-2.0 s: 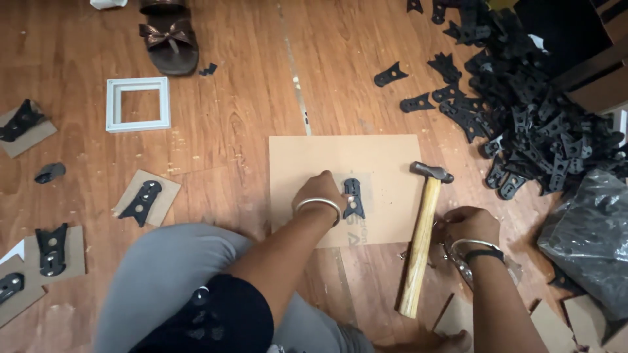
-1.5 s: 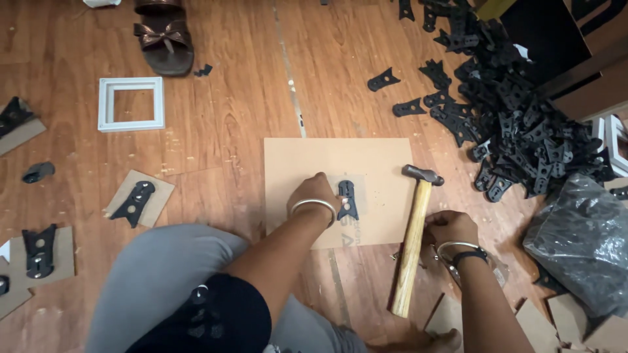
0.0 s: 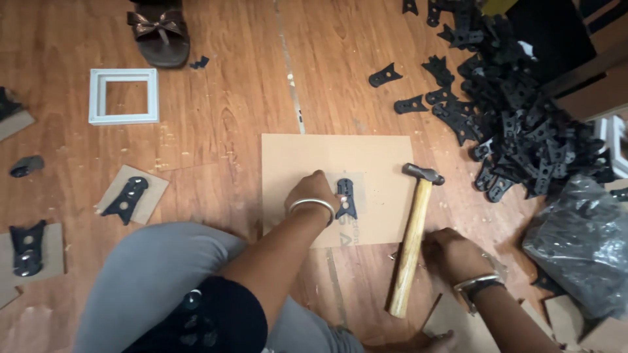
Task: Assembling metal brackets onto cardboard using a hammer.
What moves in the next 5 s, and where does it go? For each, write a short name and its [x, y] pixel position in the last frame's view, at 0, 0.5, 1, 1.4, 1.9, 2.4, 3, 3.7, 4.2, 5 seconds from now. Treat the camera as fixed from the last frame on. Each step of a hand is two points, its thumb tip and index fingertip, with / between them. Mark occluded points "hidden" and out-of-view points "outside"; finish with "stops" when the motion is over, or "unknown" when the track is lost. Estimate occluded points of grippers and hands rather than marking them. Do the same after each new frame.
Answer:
wooden-handled hammer: [413, 231] [413, 231] [413, 231] [413, 231] [413, 231] [415, 231] [416, 211] [392, 209] [423, 183] [431, 189]
right hand: [429, 250]/[431, 242] [427, 208]/[429, 211] [349, 179]/[348, 182] [350, 179]/[349, 184] [346, 180]/[349, 182] [406, 236]/[432, 245] [406, 213]/[408, 215] [395, 246]/[411, 232] [398, 231]/[415, 219] [403, 227]/[419, 222]

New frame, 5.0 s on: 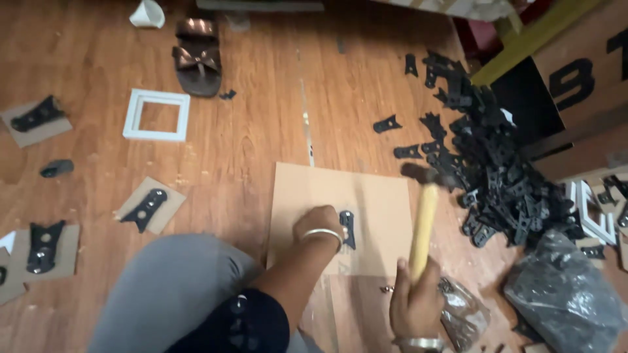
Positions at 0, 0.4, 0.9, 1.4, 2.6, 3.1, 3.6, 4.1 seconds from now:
wooden-handled hammer: [423, 230] [383, 242] [378, 254] stops
left hand: [337, 228]/[329, 223] [337, 229]/[330, 227] [342, 242]/[325, 228] [329, 230]/[327, 225] [340, 221]/[323, 219] [331, 234]/[324, 224] stops
right hand: [396, 264]/[410, 261] [379, 259]/[384, 260] [414, 309]/[413, 305] [390, 255]/[389, 257] [324, 249]/[328, 253] [360, 229]/[356, 229] [354, 229]/[353, 224] [353, 224]/[355, 226]

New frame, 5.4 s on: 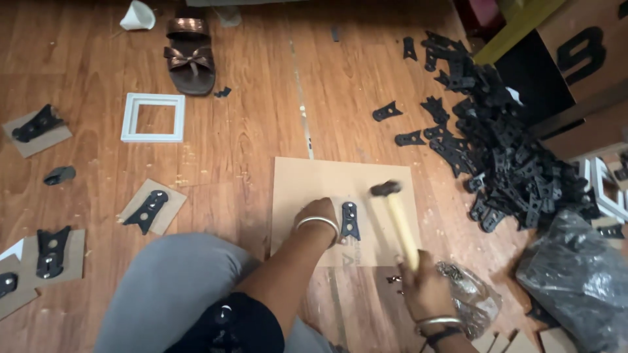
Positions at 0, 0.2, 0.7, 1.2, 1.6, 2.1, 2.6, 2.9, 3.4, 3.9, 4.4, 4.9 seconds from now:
wooden-handled hammer: [404, 235] [442, 258] [379, 252] [397, 228] [405, 234] [410, 207] [426, 209] [403, 218] [425, 253] [411, 255] [410, 253] [404, 240]
black metal bracket: [349, 221] [355, 222] [353, 221] [354, 218] [355, 195] [354, 192] [353, 191] [354, 190] [361, 211] [361, 206] [345, 207] hidden
small cardboard piece: [355, 220] [360, 221] [354, 219] [356, 216] [354, 193] [354, 190] [354, 189] [356, 187] [363, 209] [362, 207] [355, 187] [358, 206]
small metal rivet: [350, 206] [350, 206] [350, 206] [359, 204] [362, 186] [361, 186] [362, 184] [361, 184] [367, 208] hidden hidden hidden
small metal rivet: [350, 215] [350, 215] [350, 215] [356, 214] [358, 192] [355, 190] [355, 188] [355, 188] hidden hidden hidden hidden
left hand: [344, 241]/[328, 219] [348, 243]/[330, 219] [348, 243]/[330, 219] [335, 220]/[331, 213] [336, 196]/[328, 188] [345, 209]/[339, 181] [344, 208]/[338, 179] [343, 204]/[339, 180] [366, 229]/[347, 200] [360, 235]/[366, 198] [341, 182]/[344, 180] [352, 222]/[343, 191]
right hand: [405, 262]/[417, 258] [420, 264]/[435, 261] [388, 270]/[404, 266] [384, 261]/[395, 262] [399, 256]/[407, 259] [397, 238]/[408, 239] [393, 234]/[404, 241] [395, 235]/[404, 240] [415, 268]/[424, 280] [400, 265]/[415, 277] [398, 262]/[413, 274] [399, 253]/[410, 264]

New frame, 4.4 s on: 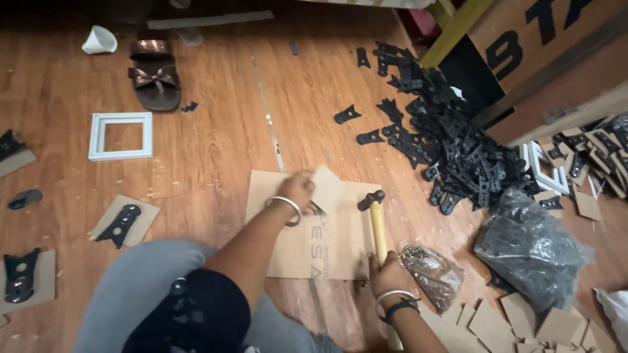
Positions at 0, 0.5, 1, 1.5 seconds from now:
wooden-handled hammer: [380, 243] [372, 231] [350, 224] [358, 212]
small cardboard piece: [325, 188] [328, 205] [315, 203] [316, 200]
left hand: [311, 184]/[314, 183] [325, 221]/[313, 193] [317, 218]/[299, 186] [317, 216]/[298, 185]
right hand: [370, 254]/[386, 264] [369, 244]/[381, 254] [349, 239]/[360, 240] [353, 231]/[369, 230]

